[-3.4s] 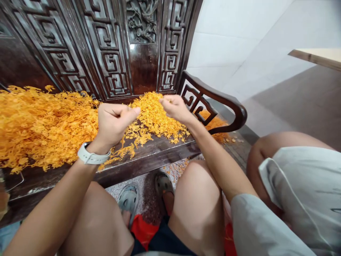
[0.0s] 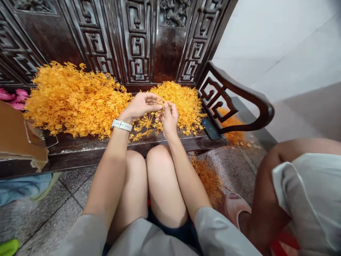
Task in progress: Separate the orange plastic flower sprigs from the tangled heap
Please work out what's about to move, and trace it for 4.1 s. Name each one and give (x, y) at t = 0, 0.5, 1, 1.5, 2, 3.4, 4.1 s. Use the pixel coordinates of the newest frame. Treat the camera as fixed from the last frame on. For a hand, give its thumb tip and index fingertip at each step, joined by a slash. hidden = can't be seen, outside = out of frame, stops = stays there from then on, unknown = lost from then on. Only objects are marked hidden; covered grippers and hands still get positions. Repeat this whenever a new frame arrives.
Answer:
orange plastic flower sprig: (150, 117) (137, 112) (147, 107) (152, 118) (146, 104) (147, 104) (145, 106)
left hand: (165, 105)/(160, 103) (142, 94)/(141, 93) (164, 89)/(157, 93) (166, 112)/(158, 116) (147, 88)/(142, 100) (155, 106)/(154, 106) (152, 88)/(146, 95)
right hand: (162, 102)/(163, 104) (152, 166)/(150, 171) (154, 111)/(155, 110) (171, 105)/(165, 114) (153, 109)/(155, 108) (158, 108)/(158, 113) (162, 111)/(161, 111)

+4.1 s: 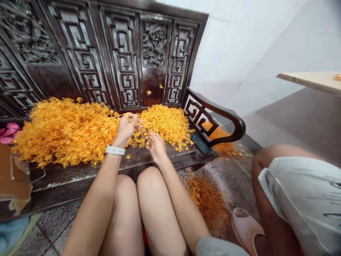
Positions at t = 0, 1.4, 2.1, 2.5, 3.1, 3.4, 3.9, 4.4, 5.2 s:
orange plastic flower sprig: (135, 129) (140, 138) (143, 134) (147, 141) (141, 131) (147, 131) (150, 132) (134, 129) (144, 141)
left hand: (139, 114)/(135, 119) (152, 125)/(150, 127) (144, 114)/(145, 121) (156, 137)/(150, 140) (148, 119)/(146, 126) (154, 120)/(150, 127) (162, 132)/(157, 128) (140, 116)/(137, 119) (160, 140)/(154, 141)
right hand: (150, 132)/(150, 132) (153, 131)/(155, 134) (156, 131)/(157, 134) (164, 128)/(163, 132) (165, 124)/(160, 124) (160, 127)/(157, 124) (158, 129)/(159, 130) (165, 204)/(157, 198) (157, 129)/(154, 130)

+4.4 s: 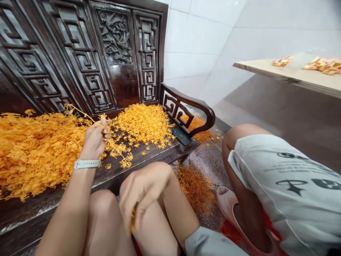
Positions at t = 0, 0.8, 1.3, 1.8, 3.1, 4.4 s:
orange plastic flower sprig: (107, 134) (119, 146) (110, 145) (109, 139) hidden (124, 146)
left hand: (110, 118)/(109, 122) (136, 141)/(132, 142) (128, 137)/(123, 139) (120, 124)/(118, 125) unknown
right hand: (137, 216)/(133, 208) (132, 130)/(130, 131) (157, 120)/(158, 126) (147, 117)/(137, 118) (133, 215)/(136, 222) (135, 134)/(137, 134)

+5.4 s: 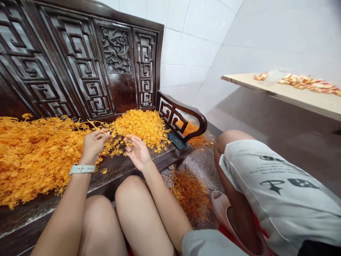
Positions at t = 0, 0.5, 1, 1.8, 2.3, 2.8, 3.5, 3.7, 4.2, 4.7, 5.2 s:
orange plastic flower sprig: (108, 139) (114, 139) (111, 140) (95, 140) (106, 139) (88, 123) (106, 136) (102, 139) (91, 137) (112, 139) (98, 138)
left hand: (110, 134)/(109, 133) (120, 133)/(119, 135) (120, 132)/(118, 134) (97, 129)/(94, 132) (108, 129)/(106, 132) (99, 129)/(97, 131) (108, 126)/(110, 129) (105, 126)/(108, 130) (89, 126)/(92, 131) (119, 132)/(119, 136) (94, 129)/(96, 132)
right hand: (131, 137)/(128, 135) (126, 140)/(127, 137) (125, 143)/(128, 144) (138, 137)/(124, 145) (119, 143)/(122, 138) (99, 206)/(100, 212) (121, 145)/(121, 145) (117, 149)/(117, 153) (116, 204)/(120, 183) (130, 136)/(127, 138) (129, 214)/(123, 221)

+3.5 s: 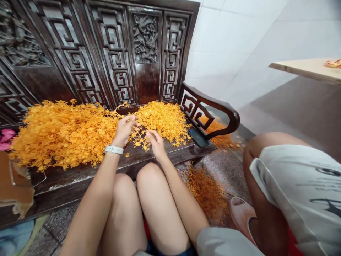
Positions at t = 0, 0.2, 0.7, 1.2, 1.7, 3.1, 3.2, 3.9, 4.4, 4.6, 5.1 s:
orange plastic flower sprig: (133, 124) (130, 126) (120, 123) (138, 127) (126, 124) (124, 126) (124, 125) (130, 124) (124, 124) (130, 123) (133, 135)
left hand: (135, 114)/(137, 118) (132, 114)/(135, 118) (119, 113)/(121, 118) (145, 121)/(144, 125) (123, 116)/(125, 119) (126, 118)/(128, 121) (128, 118)/(129, 121) (137, 120)/(135, 123) (131, 118)/(130, 123) (139, 123)/(136, 127) (143, 132)/(141, 136)
right hand: (146, 133)/(145, 133) (142, 136)/(142, 140) (140, 184)/(143, 167) (155, 126)/(152, 127) (159, 194)/(152, 199) (174, 208)/(164, 217) (178, 157)/(160, 168) (156, 131)/(159, 131) (168, 125)/(156, 128) (163, 127)/(164, 126) (146, 139)/(146, 133)

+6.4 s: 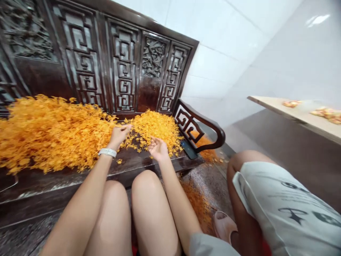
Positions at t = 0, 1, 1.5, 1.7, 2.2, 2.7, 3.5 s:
orange plastic flower sprig: (128, 132) (143, 115) (162, 119) (157, 118) (144, 118) (136, 115) (129, 117)
left hand: (134, 126)/(132, 129) (145, 112)/(145, 112) (165, 119)/(161, 119) (162, 117)/(159, 119) (149, 110)/(150, 115) (140, 107)/(142, 113) (127, 108)/(134, 109)
right hand: (155, 137)/(152, 137) (166, 111)/(159, 115) unknown

